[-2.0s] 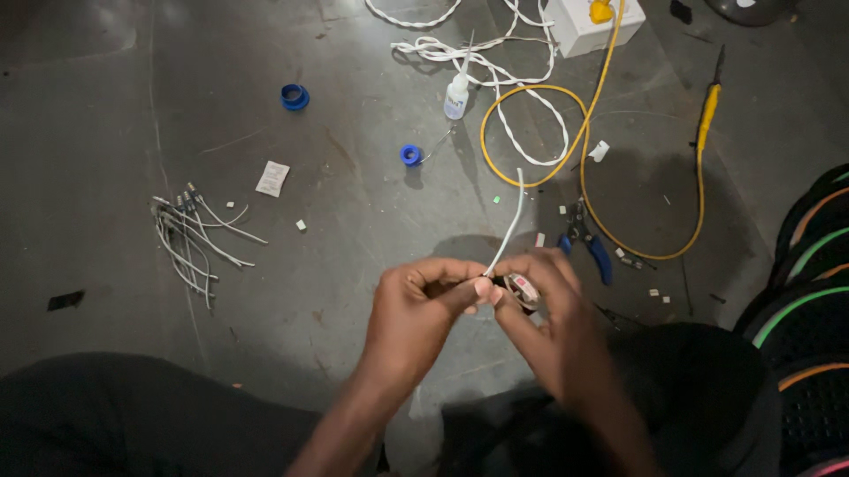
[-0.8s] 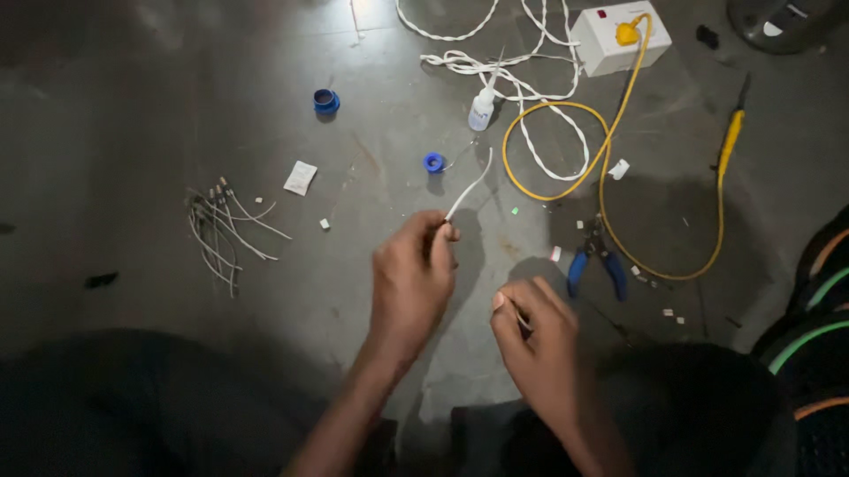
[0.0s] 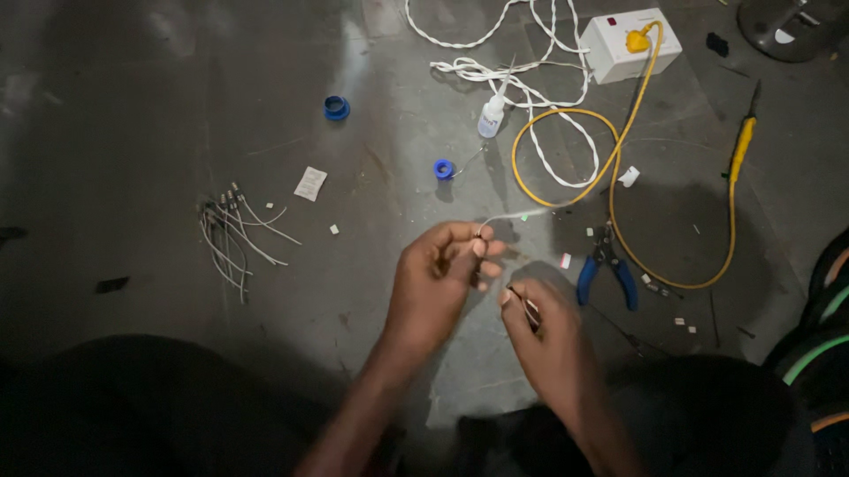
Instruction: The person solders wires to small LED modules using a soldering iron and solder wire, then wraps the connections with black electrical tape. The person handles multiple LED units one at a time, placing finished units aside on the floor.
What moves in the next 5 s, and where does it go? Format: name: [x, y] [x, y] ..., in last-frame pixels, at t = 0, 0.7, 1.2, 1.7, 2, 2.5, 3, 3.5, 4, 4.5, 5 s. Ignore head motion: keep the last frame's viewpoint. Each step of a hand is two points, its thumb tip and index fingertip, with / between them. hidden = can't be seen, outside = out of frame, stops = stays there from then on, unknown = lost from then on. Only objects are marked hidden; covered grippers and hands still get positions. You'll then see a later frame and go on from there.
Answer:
black electrical tape roll: [529, 311] [524, 309] [528, 310] [526, 309] [533, 307] [516, 296] [516, 288] [504, 281] stops
LED module with white wire: [507, 217] [489, 226] [377, 183] [372, 194] stops
LED module with white wire: hidden hidden hidden hidden hidden [468, 212] [543, 227] [551, 228] [552, 228] [556, 236] [548, 225]
left hand: [482, 243]/[488, 234] [454, 245]/[452, 248] [386, 186]/[360, 157] [242, 166]/[223, 172] [236, 155]/[226, 160] [400, 216]/[401, 214] [478, 268]/[486, 257] [487, 273]/[498, 266] [492, 276]/[500, 267] [504, 286]/[504, 281] [496, 281]/[500, 263]
right hand: [504, 297]/[510, 301] [500, 299]/[500, 289] [503, 303]/[503, 296] [499, 299]/[502, 293] [506, 294]/[512, 285] [524, 284]/[519, 277] [538, 275]/[511, 278] [516, 275]/[502, 273] [508, 284]/[502, 283] [508, 284]/[505, 281] [523, 280]/[501, 269]

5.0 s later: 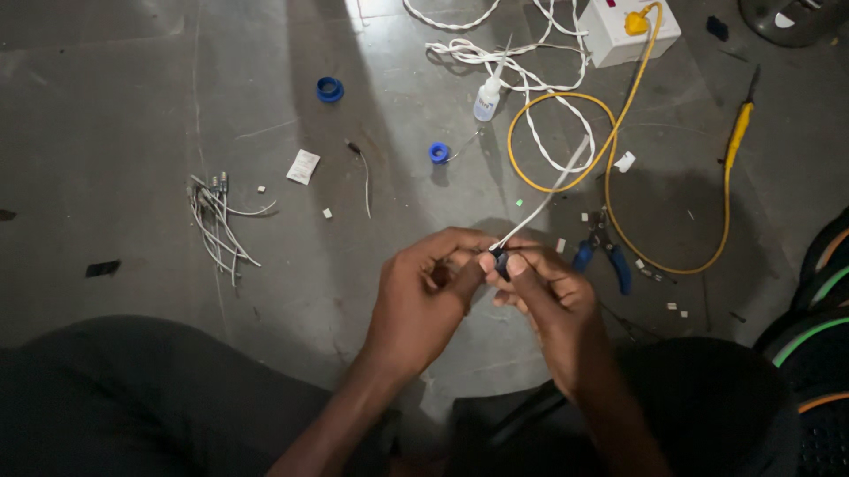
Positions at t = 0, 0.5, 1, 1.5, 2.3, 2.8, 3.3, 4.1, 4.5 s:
black electrical tape roll: [504, 265] [483, 244] [498, 248] [496, 257] [506, 261] [500, 259] [502, 259] [512, 270] [512, 272]
LED module with white wire: [544, 205] [545, 210] [571, 245] [536, 228] [540, 203] [544, 197] [523, 186] [530, 195] [543, 198]
left hand: [490, 261]/[496, 244] [503, 271]/[485, 259] [506, 278]/[495, 283] [493, 277]/[493, 286] [477, 239]/[474, 245] [475, 242]/[475, 248] [475, 245]/[491, 241] [485, 250]/[482, 259] [488, 250]/[489, 257]
right hand: [518, 262]/[496, 252] [517, 259]/[513, 247] [512, 264]/[499, 247] [523, 269]/[506, 264] [524, 280]/[501, 259] [516, 276]/[493, 273] [517, 282]/[508, 271] [511, 289]/[514, 277] [508, 291]/[512, 281]

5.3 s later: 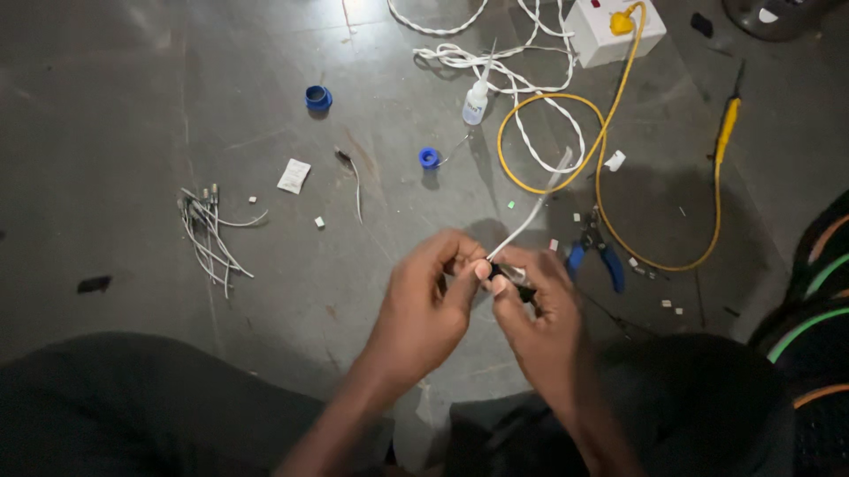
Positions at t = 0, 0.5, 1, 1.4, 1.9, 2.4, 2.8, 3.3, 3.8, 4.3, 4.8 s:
black electrical tape roll: [515, 282] [482, 301] [506, 279] [491, 285] [491, 287] [491, 285] [514, 274] [529, 262] [480, 246] stops
LED module with white wire: [533, 213] [485, 215] [445, 185] [446, 166] [271, 132] [256, 123] stops
LED module with white wire: hidden hidden hidden hidden hidden hidden hidden [404, 169] [502, 207] [517, 201] [508, 202]
LED module with white wire: hidden hidden hidden hidden hidden hidden [249, 206] [269, 188] stops
left hand: [482, 266]/[480, 270] [463, 257]/[468, 265] [420, 210]/[427, 219] [402, 197]/[412, 216] [327, 143]/[320, 154] [195, 173]/[171, 177] [202, 136]/[201, 131] [345, 191]/[351, 187] [447, 225]/[453, 211] [453, 231]/[465, 217] [464, 248]/[475, 227]
right hand: [494, 283]/[497, 259] [460, 286]/[470, 281] [483, 265]/[485, 250] [471, 275]/[475, 262] [465, 276]/[471, 267] [464, 275]/[472, 266] [484, 253]/[491, 259] [505, 244]/[511, 251] [498, 245]/[467, 236] [487, 247]/[460, 246] [484, 253]/[468, 258]

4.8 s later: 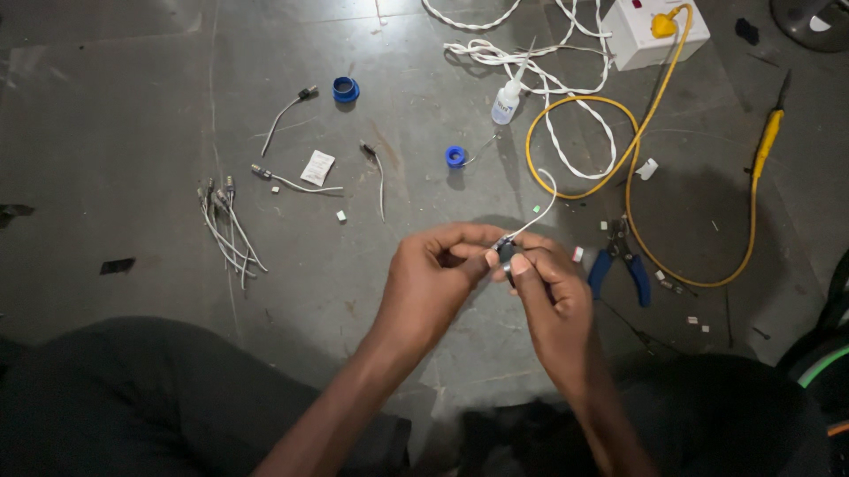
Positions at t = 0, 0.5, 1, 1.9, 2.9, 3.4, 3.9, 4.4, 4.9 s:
black electrical tape roll: [509, 258] [519, 268] [508, 256] [508, 236] [534, 248] [530, 241] [508, 251] [504, 255] [513, 263]
LED module with white wire: [544, 212] [566, 225] [554, 223] [563, 240] [569, 247] [577, 260] [559, 251] [538, 245] [552, 225]
left hand: [495, 258]/[507, 236] [516, 265]/[515, 255] [501, 251]/[499, 241] [513, 268]/[504, 263] [514, 260]/[526, 259] [520, 267]/[514, 265] [502, 280]/[492, 285] [485, 260]/[476, 270] [490, 231]/[485, 236]
right hand: [515, 264]/[497, 267] [515, 266]/[504, 269] [515, 265]/[495, 256] [529, 262]/[546, 239] [546, 260]/[520, 249] [537, 264]/[518, 252] [523, 262]/[504, 263] [521, 275]/[499, 269] [525, 279]/[503, 272]

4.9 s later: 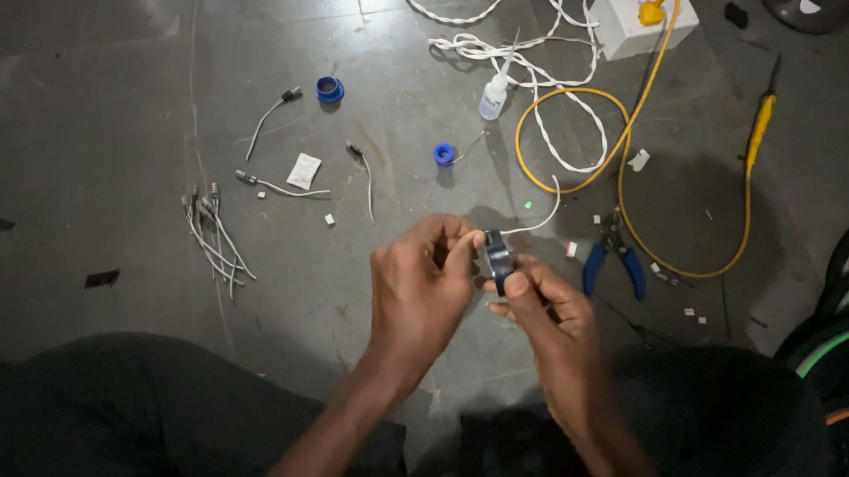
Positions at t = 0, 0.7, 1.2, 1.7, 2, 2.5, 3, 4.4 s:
black electrical tape roll: [500, 265] [511, 255] [522, 251] [521, 264] [526, 268] [511, 313] [535, 325] [530, 280]
LED module with white wire: [537, 225] [554, 230] [554, 237] [526, 221] [530, 222] [475, 202] [482, 182] hidden
left hand: [474, 234]/[470, 238] [488, 246]/[494, 247] [500, 265]/[497, 239] [501, 268]/[495, 265] [505, 265]/[498, 264] [457, 219]/[456, 238] [444, 201]/[441, 202] [373, 132]/[326, 122]
right hand: [512, 281]/[491, 274] [523, 270]/[509, 261] [513, 275]/[508, 258] [507, 286]/[514, 280] [507, 277]/[519, 264] [470, 297]/[474, 281] [505, 301]/[506, 300] [504, 257]/[504, 268]

